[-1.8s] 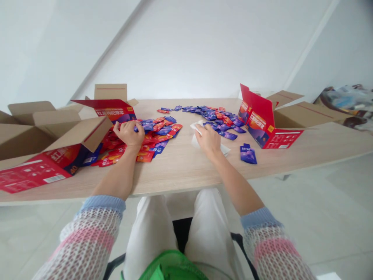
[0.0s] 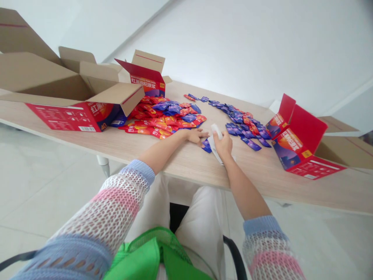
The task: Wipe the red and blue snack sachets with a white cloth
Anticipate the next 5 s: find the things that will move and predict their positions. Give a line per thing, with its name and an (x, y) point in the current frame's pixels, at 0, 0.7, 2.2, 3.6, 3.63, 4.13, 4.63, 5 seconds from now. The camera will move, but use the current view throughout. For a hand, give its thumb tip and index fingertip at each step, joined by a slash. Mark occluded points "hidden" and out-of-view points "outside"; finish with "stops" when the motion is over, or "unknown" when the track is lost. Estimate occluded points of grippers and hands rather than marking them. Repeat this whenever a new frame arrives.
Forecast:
white cloth: (214, 143) (214, 149) (222, 148) (222, 148) (221, 148) (220, 149) (216, 148) (215, 149)
left hand: (202, 149)/(209, 136) (201, 150)/(209, 139) (199, 150)/(209, 135) (202, 151)/(206, 128) (202, 151)/(206, 126) (200, 152)/(207, 133) stops
right hand: (215, 132)/(219, 134) (207, 147)/(205, 142) (217, 141)/(217, 139) (217, 139)/(216, 135) (215, 139)/(214, 135) (214, 141)/(214, 138) (211, 142)/(210, 137) (209, 144)/(209, 139)

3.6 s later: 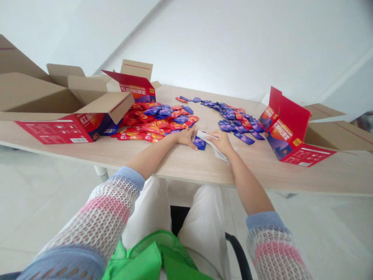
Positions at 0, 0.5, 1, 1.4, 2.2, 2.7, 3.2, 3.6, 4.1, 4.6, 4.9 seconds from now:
right hand: (208, 137)/(206, 133) (207, 139)/(207, 136) (204, 140)/(202, 135) (202, 142)/(202, 138) (204, 138)/(206, 130) (212, 137)/(216, 134) (202, 139)/(203, 134) (198, 143)/(198, 139) (206, 138)/(210, 137) (207, 136)/(205, 131) (201, 143)/(198, 140)

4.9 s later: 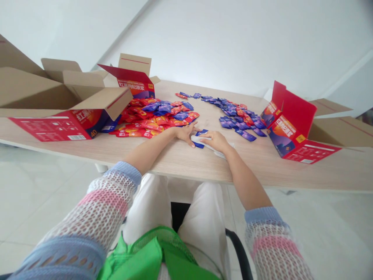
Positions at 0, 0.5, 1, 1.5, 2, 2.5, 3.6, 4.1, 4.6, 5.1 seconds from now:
white cloth: (210, 145) (218, 142) (212, 140) (212, 143) (224, 143) (207, 142) (222, 139) (205, 139) (224, 143) (208, 141)
blue snack sachet: (200, 141) (200, 140) (199, 139) (199, 140) (201, 138) (199, 141) (202, 129) (198, 132) stops
left hand: (191, 148)/(200, 124) (192, 147)/(199, 125) (192, 147)/(199, 125) (192, 147)/(199, 123) (193, 147)/(199, 123) (194, 147)/(199, 121) (201, 124)/(203, 127) (195, 124)/(202, 128) unknown
right hand: (201, 140)/(199, 137) (209, 134)/(209, 130) (206, 134)/(205, 130) (204, 136)/(205, 132) (218, 132)/(220, 130) (200, 138)/(200, 135) (219, 126)/(222, 125) (201, 134)/(200, 128) (217, 132)/(218, 129) (202, 138)/(202, 133)

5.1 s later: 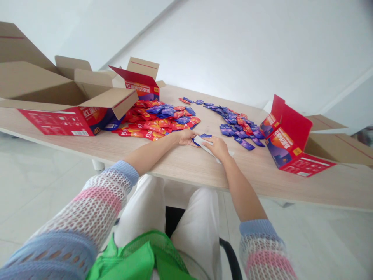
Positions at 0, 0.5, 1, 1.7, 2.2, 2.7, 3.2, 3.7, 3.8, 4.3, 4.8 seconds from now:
white cloth: (207, 147) (220, 149) (210, 139) (215, 145) (206, 146) (226, 152) (203, 147) (221, 151) (222, 150) (205, 146) (225, 155)
right hand: (203, 143)/(203, 139) (213, 141)/(215, 138) (207, 136)/(206, 132) (212, 138)/(214, 135) (203, 139)/(204, 135) (214, 139)/(216, 136) (199, 143)/(199, 137) (211, 139)/(213, 137) (213, 139)/(215, 137) (201, 138)/(201, 135) (215, 141)/(217, 141)

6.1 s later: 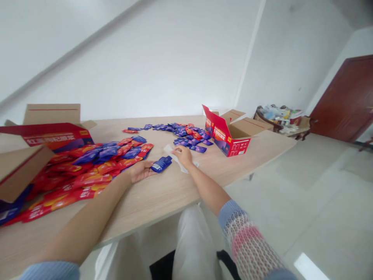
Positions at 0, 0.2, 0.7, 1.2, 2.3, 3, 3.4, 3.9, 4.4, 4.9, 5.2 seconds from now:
white cloth: (178, 158) (178, 158) (167, 166) (186, 165) (186, 168) (184, 168) (186, 168) (166, 173) (179, 169) (185, 167) (167, 172)
blue snack sachet: (161, 164) (161, 165) (157, 170) (163, 165) (162, 166) (161, 167) (163, 166) (156, 169) (160, 168) (163, 166) (156, 171)
right hand: (172, 151)/(174, 151) (173, 149)/(174, 148) (161, 163)/(162, 162) (172, 159)/(174, 156) (171, 160)/(172, 158) (168, 161)/(169, 158) (171, 160)/(172, 158) (156, 175)/(152, 170) (168, 166)/(167, 162) (171, 160)/(171, 158) (158, 171)/(155, 167)

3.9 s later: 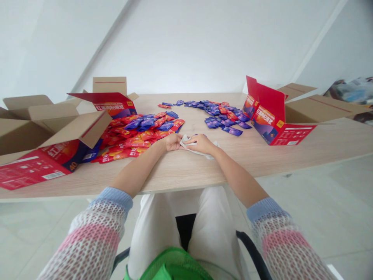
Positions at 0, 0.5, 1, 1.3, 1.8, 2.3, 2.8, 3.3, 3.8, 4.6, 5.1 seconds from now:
white cloth: (196, 148) (208, 146) (214, 146) (197, 148) (207, 149) (214, 145) (199, 149) (216, 147) (217, 145) (219, 145) (233, 139)
left hand: (185, 145)/(192, 140) (186, 142)/(193, 139) (186, 142)/(193, 138) (184, 143)/(192, 139) (185, 142)/(192, 139) (185, 142)/(192, 138) (186, 138)/(191, 140) (186, 140)/(190, 137) (162, 124)/(167, 115) (150, 122)/(151, 113) (173, 135)/(177, 136)
right hand: (187, 148)/(183, 142) (198, 142)/(197, 138) (201, 137)/(201, 135) (188, 144)/(185, 141) (196, 144)/(193, 141) (199, 137)/(199, 135) (191, 150)/(187, 146) (205, 139)/(205, 136) (207, 138)/(205, 136) (209, 135)/(211, 128) (222, 130)/(228, 132)

